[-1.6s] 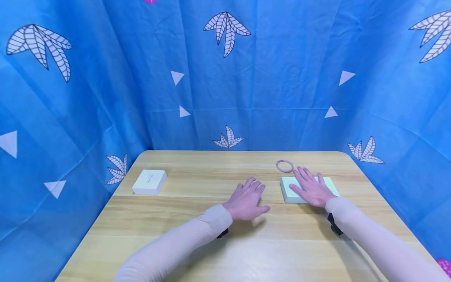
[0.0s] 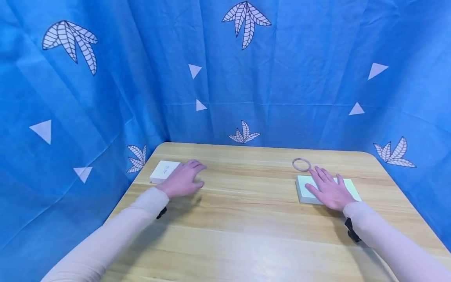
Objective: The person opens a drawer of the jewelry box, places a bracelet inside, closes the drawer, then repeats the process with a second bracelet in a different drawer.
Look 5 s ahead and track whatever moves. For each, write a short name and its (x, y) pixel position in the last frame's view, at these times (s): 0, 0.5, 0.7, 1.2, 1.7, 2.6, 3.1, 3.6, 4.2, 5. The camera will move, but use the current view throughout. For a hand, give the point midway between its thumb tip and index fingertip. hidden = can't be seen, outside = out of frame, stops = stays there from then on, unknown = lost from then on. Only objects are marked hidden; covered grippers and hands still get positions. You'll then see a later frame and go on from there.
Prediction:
white jewelry box with pink drawer: (163, 171) (163, 171) (163, 171) (169, 173) (169, 174) (168, 175) (168, 175) (168, 176) (173, 174) (192, 176)
left hand: (202, 175) (182, 172) (178, 174) (172, 174) (171, 176) (171, 175) (171, 175) (171, 174) (178, 172) (198, 174)

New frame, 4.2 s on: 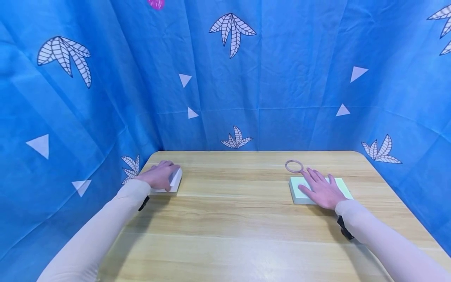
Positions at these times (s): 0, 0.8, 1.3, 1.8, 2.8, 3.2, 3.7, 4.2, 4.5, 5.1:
white jewelry box with pink drawer: (167, 179) (185, 179) (199, 180) (210, 181) (227, 186) stops
left hand: (172, 178) (192, 178) (205, 179) (217, 181) (233, 187) (234, 189) (239, 184) (232, 182) (231, 180) (228, 179)

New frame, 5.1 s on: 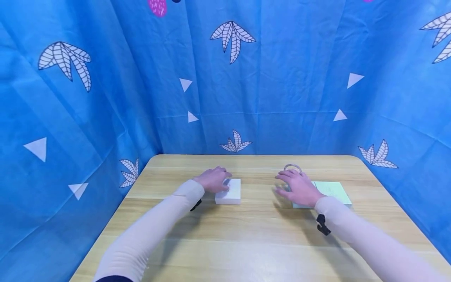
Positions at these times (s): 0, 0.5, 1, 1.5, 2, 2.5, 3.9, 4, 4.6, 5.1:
left hand: (228, 183) (226, 183) (225, 184) (224, 185) (222, 183) (224, 186) (222, 186) (222, 186) stops
right hand: (272, 184) (244, 190) (235, 196) (235, 194) (236, 189) (238, 183) (238, 195) (239, 194) (234, 201) (231, 196)

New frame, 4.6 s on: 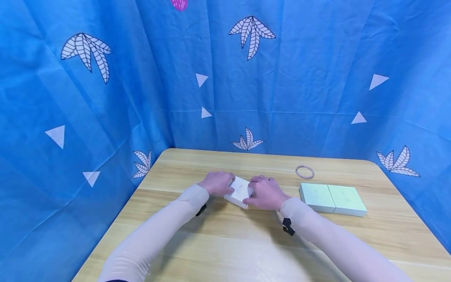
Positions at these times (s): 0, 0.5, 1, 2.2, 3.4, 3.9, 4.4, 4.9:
left hand: (230, 186) (230, 186) (229, 185) (233, 174) stops
right hand: (245, 200) (242, 195) (241, 190) (241, 191) (248, 184) (247, 188) stops

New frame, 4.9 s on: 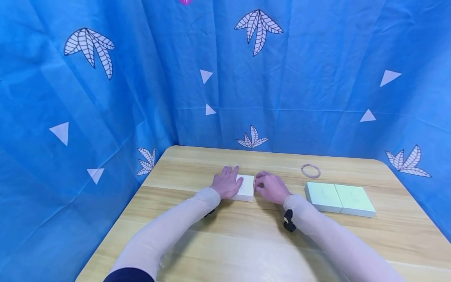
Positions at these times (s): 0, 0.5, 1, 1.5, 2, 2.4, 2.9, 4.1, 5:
right hand: (252, 188) (255, 189) (257, 190) (260, 190) (264, 190) (268, 190) (272, 191) (276, 185) (291, 169)

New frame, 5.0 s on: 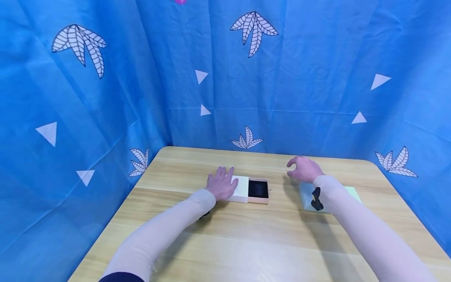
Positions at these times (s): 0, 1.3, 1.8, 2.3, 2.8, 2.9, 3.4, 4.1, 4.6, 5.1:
pale purple bangle bracelet: hidden (301, 171) (301, 171) (300, 171) (300, 171) (300, 171) (296, 172) (293, 172) (291, 171) (286, 174)
right hand: (285, 170) (296, 170) (296, 171) (296, 171) (295, 171) (295, 171) (290, 171) (287, 171) (283, 173) (278, 177)

